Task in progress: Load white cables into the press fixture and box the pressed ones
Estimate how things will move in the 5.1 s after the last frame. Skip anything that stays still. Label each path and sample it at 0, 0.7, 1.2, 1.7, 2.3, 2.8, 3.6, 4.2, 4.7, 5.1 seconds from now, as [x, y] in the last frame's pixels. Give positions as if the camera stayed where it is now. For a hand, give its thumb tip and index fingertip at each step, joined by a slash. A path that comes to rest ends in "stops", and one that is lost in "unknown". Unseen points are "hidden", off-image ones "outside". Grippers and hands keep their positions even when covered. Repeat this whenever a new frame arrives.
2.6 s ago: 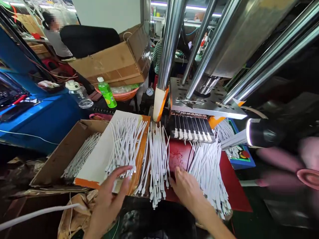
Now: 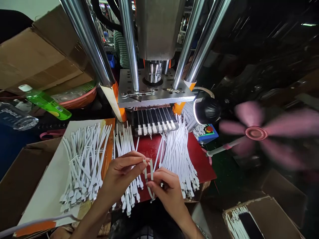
white cable: [147, 181] [139, 160] [147, 125] [142, 117] [140, 115] [140, 123] [139, 118] stops
white cable: [152, 179] [141, 160] [152, 122] [145, 121] [144, 115] [145, 122] [143, 118] stops
white cable: hidden hidden hidden hidden hidden hidden [136, 164] [143, 177] [154, 178] [144, 162]
white cable: hidden hidden hidden hidden hidden hidden [153, 175] [157, 175] [161, 182] [148, 170]
left hand: [145, 163]/[147, 164] [134, 124]/[136, 126] [137, 111]/[138, 112] [138, 134]/[142, 128] [146, 130]/[145, 119] [139, 113]/[140, 115] [137, 162]/[134, 176] [152, 176]/[154, 172] [155, 164]/[159, 167] [143, 133]/[145, 135]
right hand: [147, 181]/[146, 181] [135, 197]/[145, 199] [141, 130]/[149, 136] [139, 115]/[144, 119] [150, 122]/[144, 117] [147, 110]/[143, 109] [156, 179]/[159, 187] [149, 170]/[154, 181] [155, 171]/[154, 177] [149, 179]/[157, 184]

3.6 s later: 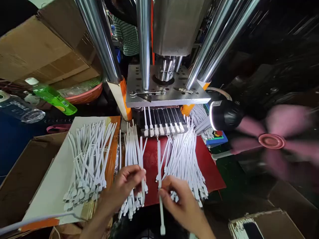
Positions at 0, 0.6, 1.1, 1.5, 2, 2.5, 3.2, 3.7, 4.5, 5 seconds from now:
white cable: [142, 169] [147, 183] [160, 187] [150, 168] [158, 119] [156, 116] stops
white cable: [160, 183] [164, 183] [168, 192] [155, 176] [162, 121] [160, 119] stops
white cable: hidden hidden hidden hidden hidden hidden hidden hidden [159, 184] [165, 192]
white cable: hidden hidden hidden hidden hidden hidden hidden hidden [161, 177] [172, 183]
left hand: [143, 167]/[139, 181] [159, 184]/[160, 179] [163, 171]/[167, 175] [151, 136]/[153, 138] [150, 119]/[152, 112] [158, 135]/[161, 126] [158, 116]/[158, 113] [141, 145]/[136, 152] [161, 179]/[160, 180] [170, 189]/[167, 198]
right hand: [163, 187]/[166, 196] [156, 177]/[161, 189] [162, 178]/[160, 184] [154, 186]/[163, 192] [154, 111]/[160, 117] [155, 109]/[160, 114] [162, 111]/[158, 111] [177, 146]/[181, 149] [162, 203]/[166, 206] [169, 175]/[167, 184]

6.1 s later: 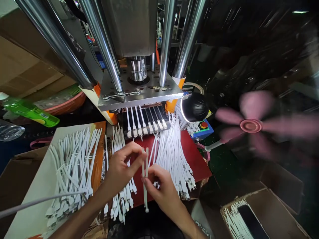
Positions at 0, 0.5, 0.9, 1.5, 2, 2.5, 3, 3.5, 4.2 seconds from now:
white cable: [144, 176] [152, 116] [147, 114] stops
white cable: [147, 176] [155, 116] [153, 116] stops
white cable: hidden hidden hidden hidden hidden hidden [137, 184] [144, 166] [143, 171]
white cable: hidden hidden hidden hidden hidden hidden [140, 183] [152, 178] [147, 170]
left hand: [145, 151]/[141, 158] [141, 114]/[141, 110] [151, 136]/[153, 124] [154, 121]/[152, 112] [138, 133]/[136, 135] [123, 162]/[116, 168] [145, 194]/[146, 204] [145, 158]/[145, 153] [148, 137]/[145, 142]
right hand: [143, 183]/[146, 190] [149, 118]/[157, 123] [149, 113]/[150, 114] [155, 112]/[151, 109] [160, 126]/[161, 125] [166, 160]/[170, 169] [142, 202]/[143, 200] [148, 181]/[151, 192] [142, 188]/[147, 197]

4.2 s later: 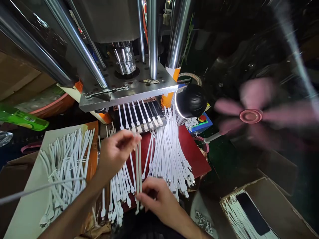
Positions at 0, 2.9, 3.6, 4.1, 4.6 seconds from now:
white cable: [137, 173] [152, 114] stops
white cable: [141, 173] [157, 112] stops
right hand: [136, 191]/[143, 199] [188, 177]/[187, 174] [189, 178]/[188, 174] [211, 157]/[210, 153] [186, 151]/[184, 148]

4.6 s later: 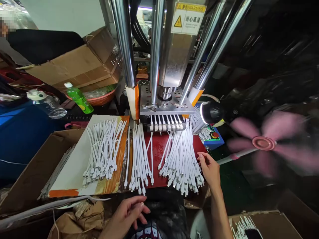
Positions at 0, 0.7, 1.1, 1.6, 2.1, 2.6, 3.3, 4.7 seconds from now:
few loose white cables: hidden hidden hidden [139, 149] [131, 144] [115, 135] [136, 149] [137, 147]
left hand: [141, 198]/[146, 194] [158, 175]/[160, 166] [154, 170]/[153, 158] [148, 147]/[146, 147] unknown
right hand: [201, 155]/[198, 154] [202, 155]/[198, 155] [203, 156]/[198, 156] [203, 157]/[198, 156] [203, 157]/[198, 155] [201, 156]/[198, 155] [200, 155]/[198, 155] [199, 147]/[198, 152]

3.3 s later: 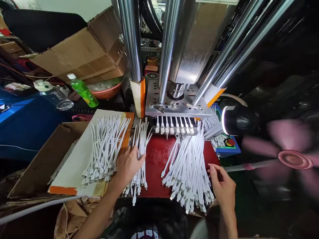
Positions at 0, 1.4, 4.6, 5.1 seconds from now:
bunch of white cables: hidden hidden [163, 219] [120, 169]
left hand: [144, 154]/[138, 155] [138, 150]/[135, 150] [174, 229]/outside [111, 189]/[115, 192]
right hand: [211, 167]/[208, 165] [210, 157]/[208, 162] unknown

